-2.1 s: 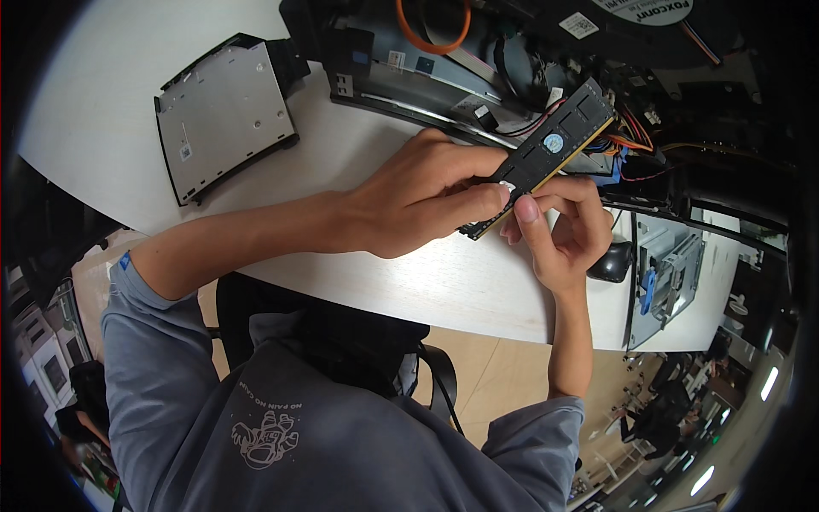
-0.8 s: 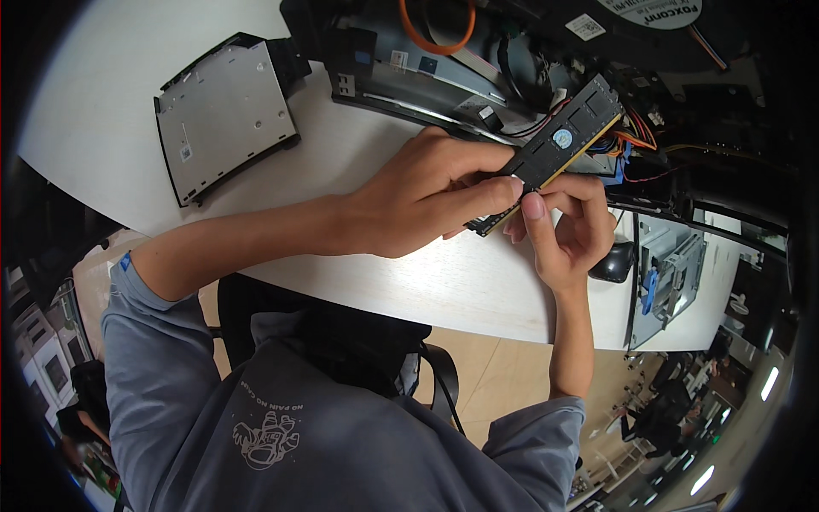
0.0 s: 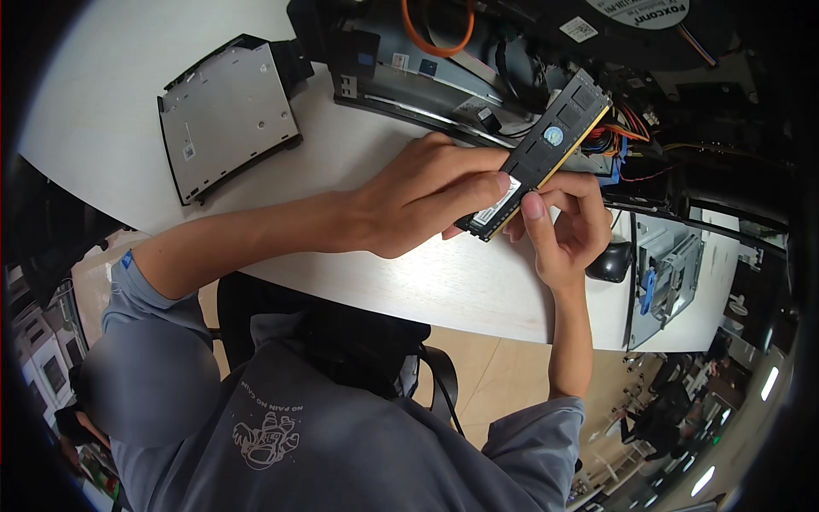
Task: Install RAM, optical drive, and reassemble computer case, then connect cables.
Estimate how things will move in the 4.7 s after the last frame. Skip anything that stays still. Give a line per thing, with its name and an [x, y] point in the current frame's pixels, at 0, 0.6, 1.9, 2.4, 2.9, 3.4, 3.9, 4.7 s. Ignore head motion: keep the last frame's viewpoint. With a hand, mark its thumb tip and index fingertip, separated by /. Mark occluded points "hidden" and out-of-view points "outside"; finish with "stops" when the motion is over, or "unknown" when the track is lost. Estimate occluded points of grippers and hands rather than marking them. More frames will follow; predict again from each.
left hand: [504, 181]/[496, 205] [510, 195]/[491, 211] [509, 200]/[489, 214] [510, 192]/[497, 215] [508, 200]/[487, 215] [501, 200]/[482, 211] [512, 211]/[489, 223] [514, 220]/[490, 222]

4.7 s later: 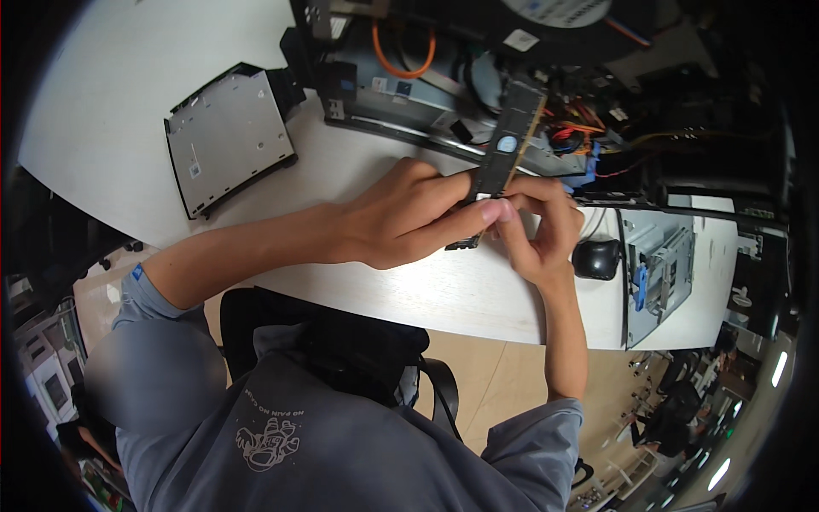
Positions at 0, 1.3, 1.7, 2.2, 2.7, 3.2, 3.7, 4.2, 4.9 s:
black RAM stick: [500, 163] [474, 255] [473, 252] [482, 267] [556, 235] [555, 244] [667, 170] [681, 118] [680, 96]
left hand: [491, 221]/[471, 225] [477, 234]/[433, 230] [471, 258]/[449, 222] [462, 268]/[467, 243] [506, 192]/[486, 217] [509, 203]/[490, 223] [505, 183]/[495, 205] [512, 204]/[489, 224] [510, 216]/[481, 233]
right hand: [489, 200]/[500, 188] [652, 273]/[667, 273] [667, 272]/[682, 271] [489, 290]/[516, 260] [578, 259]/[575, 258] [556, 261]/[592, 225] [658, 171]/[664, 184] [675, 120]/[682, 143] [676, 97]/[685, 111]

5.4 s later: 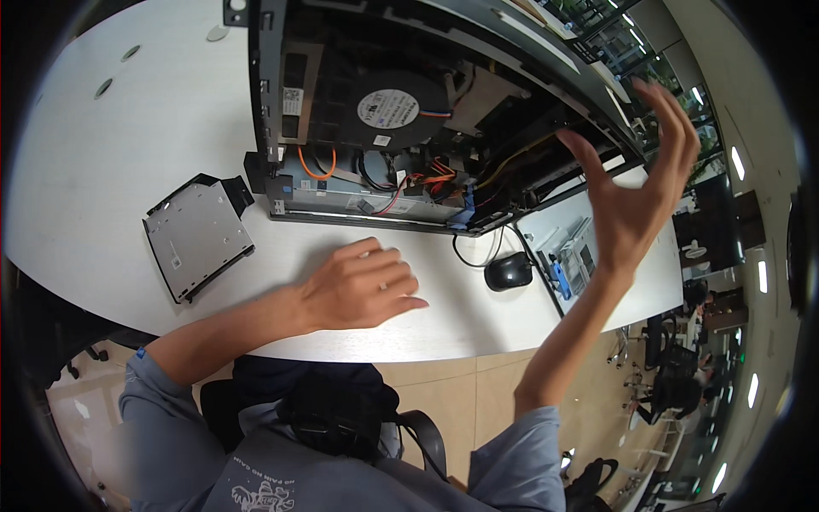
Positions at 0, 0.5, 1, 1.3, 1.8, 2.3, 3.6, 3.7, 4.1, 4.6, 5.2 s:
silver metal drive cage with blue latch: [577, 259] [577, 259] [577, 259] [577, 259] [577, 259] [577, 259] [625, 288] [601, 296] [493, 281] [536, 194] [534, 178]
left hand: [429, 295]/[405, 289] [483, 161]/[480, 155] [474, 160]/[478, 139] [476, 158]/[479, 136] [474, 154]/[478, 134] [431, 241]/[423, 246] [403, 258]/[395, 252] [409, 275]/[402, 264] [496, 298]/[478, 238] [535, 194]/[508, 169] [531, 140]/[486, 155]
right hand: [572, 133]/[636, 93] [574, 108]/[575, 45] [581, 105]/[574, 49] [584, 112]/[584, 49] [576, 105]/[577, 45] [587, 171]/[619, 154] [627, 310]/[621, 314] [594, 334]/[598, 338] [480, 332]/[483, 337] [475, 269]/[483, 241] [473, 248]/[479, 217]

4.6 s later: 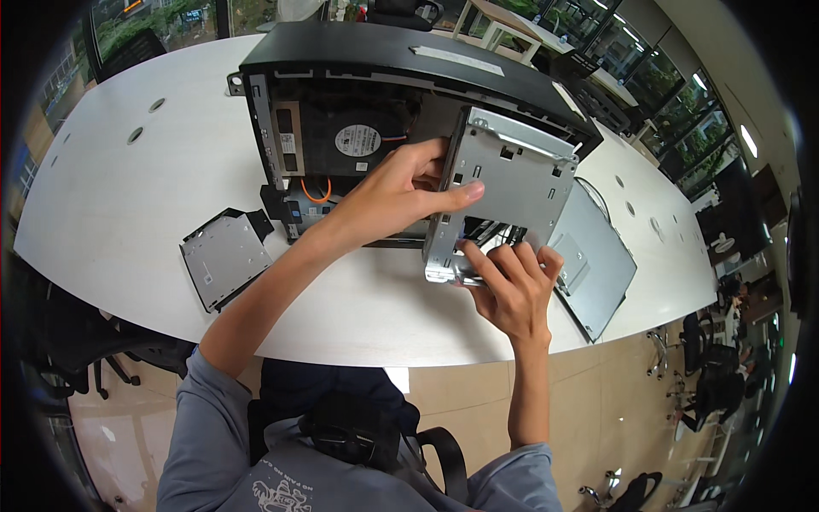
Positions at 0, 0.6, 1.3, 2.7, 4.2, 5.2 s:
silver metal drive cage with blue latch: [505, 195] [499, 178] [501, 176] [502, 159] [497, 153] [491, 157]
left hand: [488, 189]/[473, 176] [479, 145]/[453, 168] [478, 136]/[456, 144] [486, 121]/[447, 122] [446, 216]/[442, 154] [443, 291]/[447, 284]
right hand: [466, 273]/[465, 244] [463, 255]/[459, 224] [467, 254]/[457, 224] [487, 211]/[495, 167] [483, 188]/[496, 174] [551, 264]/[564, 248]

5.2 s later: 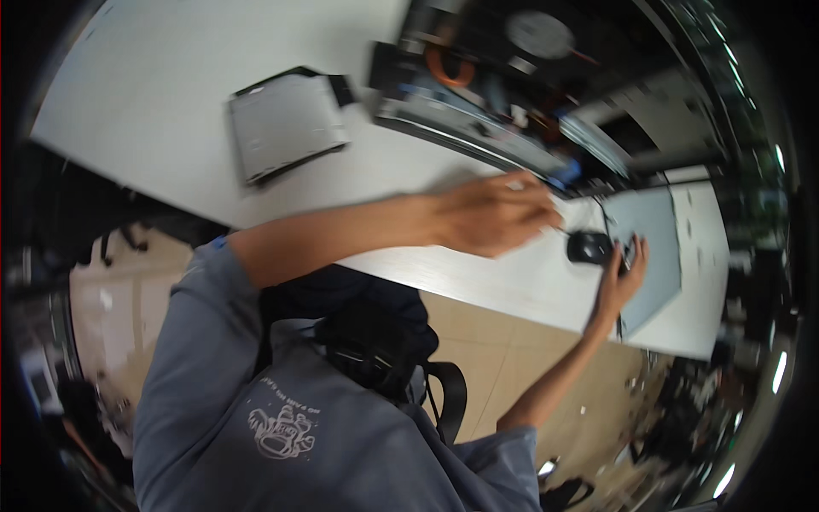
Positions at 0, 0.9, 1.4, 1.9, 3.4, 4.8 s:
slim silver and black optical drive: [288, 125] [296, 145] [382, 226] [427, 271] [645, 126] [656, 137]
left hand: [534, 233]/[544, 228] [289, 187]/[258, 112] [354, 315]/[336, 174] [383, 403]/[478, 269] [571, 82]/[533, 89] [595, 89]/[583, 89]
right hand: [620, 245]/[636, 236] [619, 248]/[633, 237] [634, 266]/[649, 262] [490, 340]/[474, 258] [639, 159]/[699, 194] [673, 146]/[672, 128]

